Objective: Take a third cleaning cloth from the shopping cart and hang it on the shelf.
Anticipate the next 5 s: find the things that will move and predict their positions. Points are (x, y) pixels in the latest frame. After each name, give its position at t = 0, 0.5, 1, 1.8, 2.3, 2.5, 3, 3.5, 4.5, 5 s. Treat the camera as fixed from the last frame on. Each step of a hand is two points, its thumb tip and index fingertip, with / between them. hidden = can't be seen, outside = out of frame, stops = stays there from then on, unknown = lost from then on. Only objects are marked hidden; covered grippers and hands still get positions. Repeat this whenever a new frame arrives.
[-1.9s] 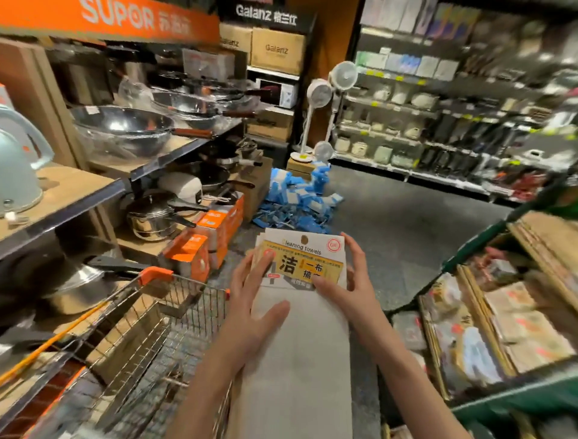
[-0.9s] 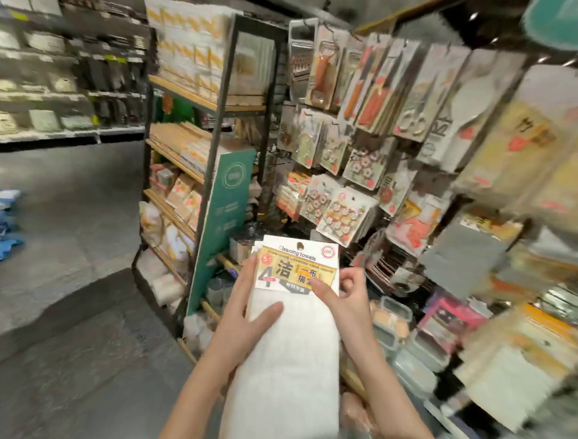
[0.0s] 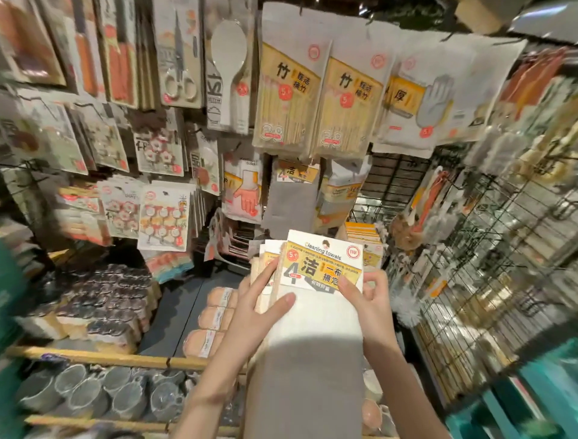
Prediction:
long white cleaning cloth pack: (312, 337) (407, 310) (423, 289) (418, 292) (385, 284) (378, 283) (374, 282) (369, 279) (395, 269) hidden
long white cleaning cloth pack: (257, 330) (359, 311) (381, 299) (370, 292) (352, 288) (351, 286) (361, 282) (356, 282) (379, 292) (386, 296)
left hand: (294, 296)/(280, 261) (391, 280)/(371, 248) (396, 263)/(377, 241) (351, 264)/(350, 242) (328, 265)/(327, 243) (328, 265)/(326, 244) (338, 263)/(337, 240) (337, 266)/(335, 244) (358, 268)/(356, 245) (369, 267)/(351, 242)
right hand: (339, 279)/(355, 281) (415, 269)/(422, 266) (431, 255)/(437, 255) (427, 256)/(434, 251) (387, 261)/(393, 258) (382, 260)/(389, 258) (376, 261)/(383, 260) (373, 256)/(380, 256) (387, 240)/(381, 235) (389, 248)/(392, 237)

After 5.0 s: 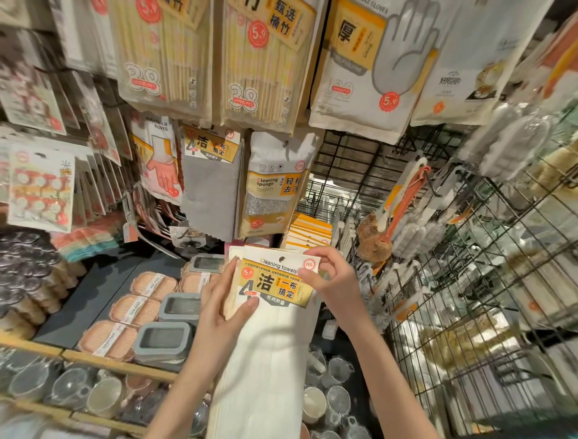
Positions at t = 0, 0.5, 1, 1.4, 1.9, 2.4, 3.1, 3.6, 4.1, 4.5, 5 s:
long white cleaning cloth pack: (265, 348) (263, 348) (284, 343) (288, 323) (293, 298) (297, 290) (295, 280) (299, 297) hidden hidden hidden
long white cleaning cloth pack: hidden hidden (229, 330) (217, 317) (209, 318) (215, 318) (233, 320) (254, 334) (255, 348) (267, 339) (297, 296)
left hand: (257, 298)/(235, 259) (257, 303)/(241, 262) (234, 292)/(223, 256) (210, 284)/(199, 250) (200, 288)/(188, 254) (206, 288)/(193, 254) (223, 288)/(194, 246) (248, 302)/(235, 263) (251, 312)/(232, 268) (226, 292)/(214, 264) (206, 285)/(195, 258)
right hand: (298, 272)/(303, 256) (299, 274)/(301, 260) (320, 274)/(320, 265) (319, 266)/(317, 258) (317, 261)/(317, 255) (314, 256)/(326, 254) (314, 255)/(324, 253) (279, 269)/(280, 256) (285, 282)/(288, 269) (306, 273)/(307, 263) (315, 268)/(315, 260)

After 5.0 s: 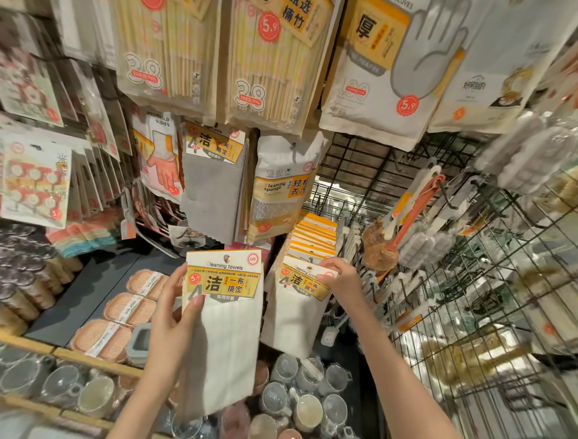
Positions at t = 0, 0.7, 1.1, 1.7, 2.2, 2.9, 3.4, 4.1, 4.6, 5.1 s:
long white cleaning cloth pack: (298, 305) (298, 296) (298, 292) (305, 292) hidden hidden hidden hidden hidden hidden
long white cleaning cloth pack: (219, 330) (209, 324) (219, 326) (254, 331) (262, 343) (294, 301) (298, 296) (296, 291) (297, 287) (303, 298)
left hand: (203, 294)/(193, 265) (187, 292)/(177, 265) (199, 293)/(191, 268) (239, 295)/(231, 265) (249, 306)/(238, 273) (222, 299)/(222, 273) (223, 295)/(225, 271) (209, 298)/(211, 276) (202, 301)/(205, 275) (211, 317)/(205, 286)
right hand: (318, 277)/(318, 268) (315, 262)/(326, 258) (316, 257)/(328, 253) (313, 266)/(316, 257) (289, 293)/(289, 276) (320, 272)/(317, 261) (320, 267)/(317, 259) (316, 258)/(320, 254) (316, 260)/(321, 255) (305, 269)/(308, 252)

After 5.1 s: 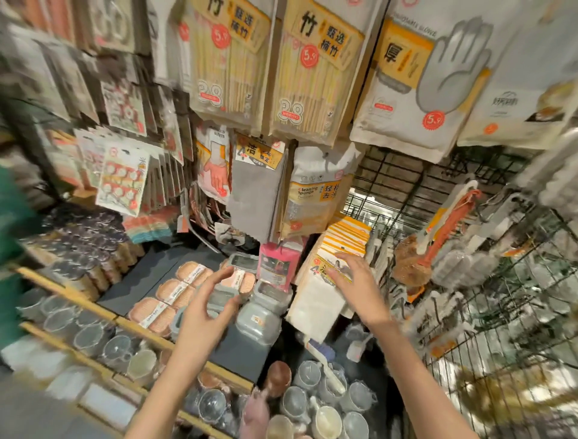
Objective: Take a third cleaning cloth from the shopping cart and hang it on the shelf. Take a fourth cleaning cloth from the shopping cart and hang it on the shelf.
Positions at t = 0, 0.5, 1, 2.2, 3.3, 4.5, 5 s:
left hand: (238, 296)/(236, 268) (81, 379)/(54, 338) unknown
right hand: (327, 268)/(332, 254) (162, 318)/(173, 267) outside unknown

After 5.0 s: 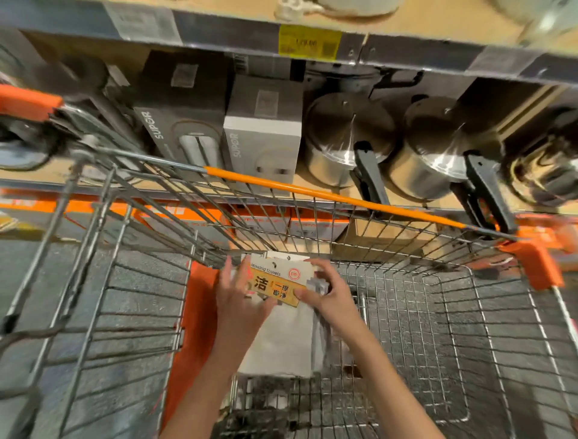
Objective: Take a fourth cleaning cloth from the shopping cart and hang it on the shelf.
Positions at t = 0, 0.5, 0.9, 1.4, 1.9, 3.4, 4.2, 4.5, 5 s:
gray-edged cleaning cloth pack: (278, 315) (428, 413) hidden hidden hidden hidden hidden hidden hidden
left hand: (279, 298)/(263, 270) (385, 330)/(371, 220) unknown
right hand: (296, 292)/(304, 265) (499, 348)/(528, 255) unknown

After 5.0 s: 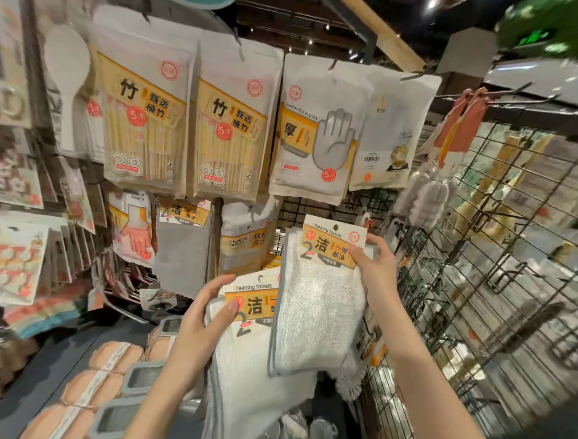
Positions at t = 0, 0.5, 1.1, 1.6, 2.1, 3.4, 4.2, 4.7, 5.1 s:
gray-edged cleaning cloth pack: (320, 297) (324, 276) (333, 239) (323, 243) (323, 243) (323, 243) hidden hidden hidden
gray-edged cleaning cloth pack: (253, 362) (248, 338) (250, 328) (259, 331) (257, 344) (316, 286) (324, 258) (321, 249) (326, 239)
stack of gray-edged cleaning cloth packs: hidden hidden hidden hidden hidden (241, 348) (244, 328) (244, 324) (255, 327)
left hand: (238, 303)/(240, 278) (219, 299)/(220, 276) (217, 296)/(215, 270) (227, 291)/(223, 261) (230, 292)/(215, 269) (226, 307)/(216, 278) (223, 300)/(212, 268) (227, 294)/(202, 257) (239, 293)/(215, 254)
right hand: (348, 247)/(357, 235) (348, 236)/(358, 227) (342, 227)/(350, 223) (317, 247)/(320, 237) (273, 289)/(283, 258) (341, 243)/(358, 222) (342, 232)/(355, 214) (345, 234)/(360, 217) (284, 253)/(281, 240)

